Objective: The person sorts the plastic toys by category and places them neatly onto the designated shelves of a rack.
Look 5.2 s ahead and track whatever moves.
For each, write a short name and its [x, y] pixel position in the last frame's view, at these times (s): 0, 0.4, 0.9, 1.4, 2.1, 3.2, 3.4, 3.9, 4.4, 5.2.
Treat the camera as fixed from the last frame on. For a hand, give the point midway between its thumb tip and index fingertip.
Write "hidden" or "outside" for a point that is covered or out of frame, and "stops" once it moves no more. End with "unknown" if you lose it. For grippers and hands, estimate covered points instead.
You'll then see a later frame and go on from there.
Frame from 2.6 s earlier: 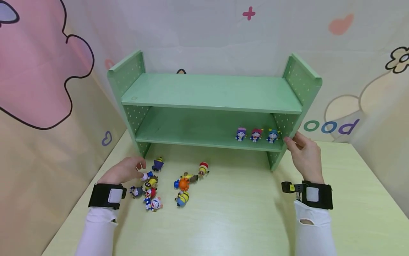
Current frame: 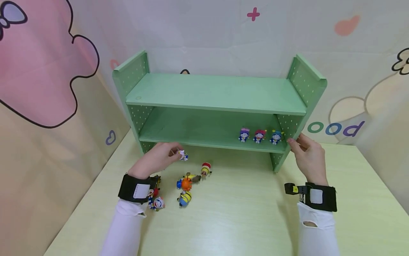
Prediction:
white-hatted Doraemon figure: [183, 156] [209, 145] [213, 133] [222, 133] [229, 134] stops
left hand: [188, 152] [211, 141] [216, 132] [226, 129] [232, 130] [234, 129] [235, 129] [236, 130] [236, 131] [233, 130]

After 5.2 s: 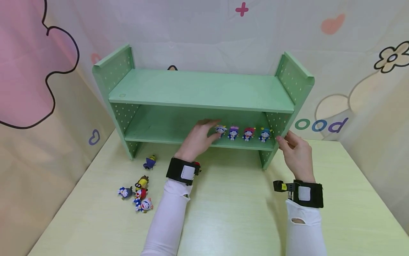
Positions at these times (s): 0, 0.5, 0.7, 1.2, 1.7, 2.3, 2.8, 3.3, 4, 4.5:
dark-hatted Doraemon figure: [126, 192] [126, 192] [126, 192] [126, 192] [126, 192] [126, 192] [126, 192] [130, 192] [133, 179] [143, 168]
left hand: [222, 128] [206, 129] [199, 129] [176, 136] [150, 146] [145, 178] [139, 188] [140, 189] [146, 175] [156, 165]

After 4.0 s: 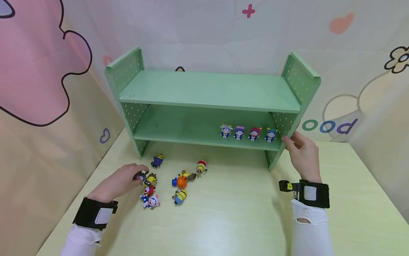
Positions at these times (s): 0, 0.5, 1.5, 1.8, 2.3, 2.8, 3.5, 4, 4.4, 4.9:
dark-hatted Doraemon figure: [141, 176] [151, 166] [193, 139] [197, 134] [206, 128] [209, 129] stops
left hand: [153, 173] [163, 163] [201, 136] [205, 130] [212, 124] [216, 126] [216, 126] [217, 126] [217, 125] [204, 123]

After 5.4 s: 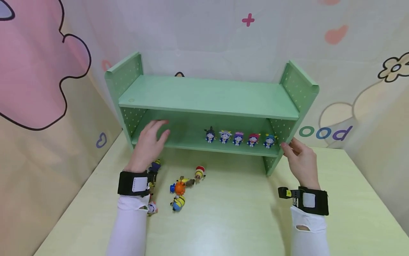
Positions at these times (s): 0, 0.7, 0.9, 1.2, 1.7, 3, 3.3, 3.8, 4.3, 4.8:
orange-hatted Doraemon figure: [178, 188] [178, 188] [178, 188] [178, 188] [178, 188] [179, 188] [178, 189] [178, 189] [176, 184] [176, 179]
left hand: [175, 127] [168, 144] [169, 150] [170, 158] [173, 166] [187, 185] [187, 187] [186, 190] [185, 184] [185, 178]

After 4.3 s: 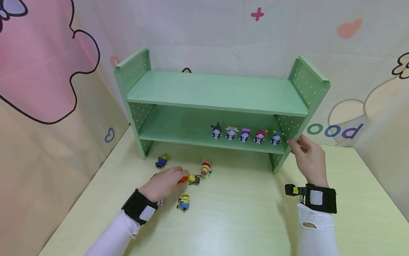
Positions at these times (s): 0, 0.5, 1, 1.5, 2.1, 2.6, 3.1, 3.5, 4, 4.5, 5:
orange-hatted Doraemon figure: [183, 179] [182, 174] [185, 160] [191, 143] [199, 133] [200, 130] stops
left hand: [191, 180] [191, 174] [196, 159] [201, 140] [205, 127] stops

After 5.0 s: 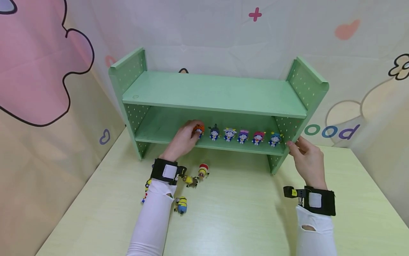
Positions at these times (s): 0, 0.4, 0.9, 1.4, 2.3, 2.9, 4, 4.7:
left hand: [205, 128] [205, 128] [204, 127] [190, 130] [170, 147] [171, 184] [169, 199] [168, 200]

